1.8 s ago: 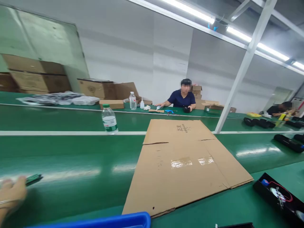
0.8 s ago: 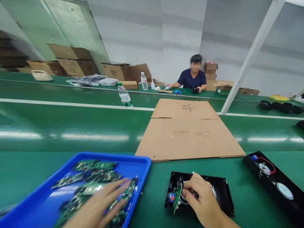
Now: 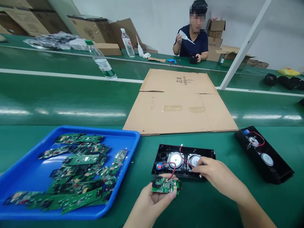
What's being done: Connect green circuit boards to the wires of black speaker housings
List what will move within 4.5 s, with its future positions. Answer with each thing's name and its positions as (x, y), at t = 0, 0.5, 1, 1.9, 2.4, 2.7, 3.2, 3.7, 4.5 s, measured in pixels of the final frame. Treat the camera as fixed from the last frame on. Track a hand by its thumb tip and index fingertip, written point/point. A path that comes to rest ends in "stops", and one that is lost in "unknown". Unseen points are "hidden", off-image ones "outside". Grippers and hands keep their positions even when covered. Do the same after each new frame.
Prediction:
green circuit board: (166, 186) (171, 171) (172, 167) (174, 166) (173, 171) (172, 171) (174, 166) (176, 168) (178, 165)
left hand: (176, 190)/(172, 177) (176, 172)/(174, 164) (176, 168)/(174, 161) (178, 168)/(181, 160) (178, 171)/(185, 163) (176, 170)/(180, 162) (179, 167)/(178, 162) (182, 168)/(180, 162) (182, 167)/(181, 162)
right hand: (203, 170)/(191, 173) (184, 164)/(180, 168) (185, 162)/(180, 166) (184, 164)/(183, 171) (181, 167)/(178, 169) (179, 168)/(175, 158) (193, 160)/(193, 161) (189, 163)/(187, 169) (194, 161)/(190, 162)

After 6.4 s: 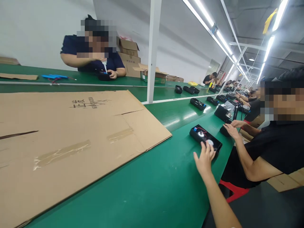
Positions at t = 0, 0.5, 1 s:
black speaker housing: (206, 140) (195, 138) hidden
right hand: (196, 152)/(201, 143) (140, 214)/(135, 202) (147, 204)/(147, 189)

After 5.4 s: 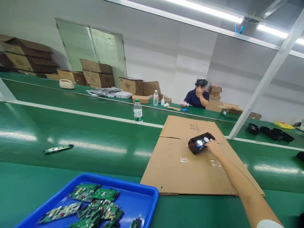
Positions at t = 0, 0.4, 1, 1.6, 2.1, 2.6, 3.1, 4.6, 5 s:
black speaker housing: (201, 143) (224, 222) outside stops
right hand: (205, 148)/(206, 146) outside outside outside outside outside outside unknown

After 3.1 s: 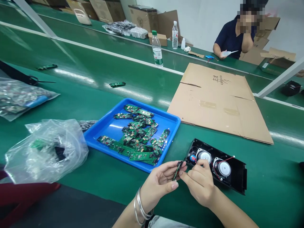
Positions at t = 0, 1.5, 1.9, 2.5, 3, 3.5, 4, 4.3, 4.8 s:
green circuit board: (177, 171) (197, 177) (194, 177) (196, 181) (203, 171) (205, 164) stops
left hand: (178, 185)/(180, 163) (202, 177)/(193, 168) (199, 176)/(191, 169) (196, 182)/(194, 169) (205, 175)/(205, 167) (206, 166)/(207, 160) (206, 168)/(207, 161) (206, 168)/(210, 164) (207, 168)/(207, 161)

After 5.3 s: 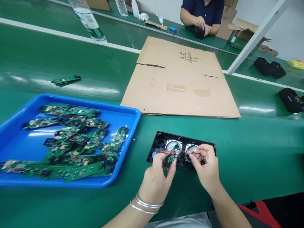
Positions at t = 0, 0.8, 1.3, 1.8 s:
left hand: (174, 160)/(171, 155) (174, 164)/(175, 160) (175, 163)/(177, 158) (175, 163)/(178, 159)
right hand: (193, 153)/(193, 152) (185, 157)/(184, 163) (185, 157)/(184, 163) (186, 159)/(181, 162)

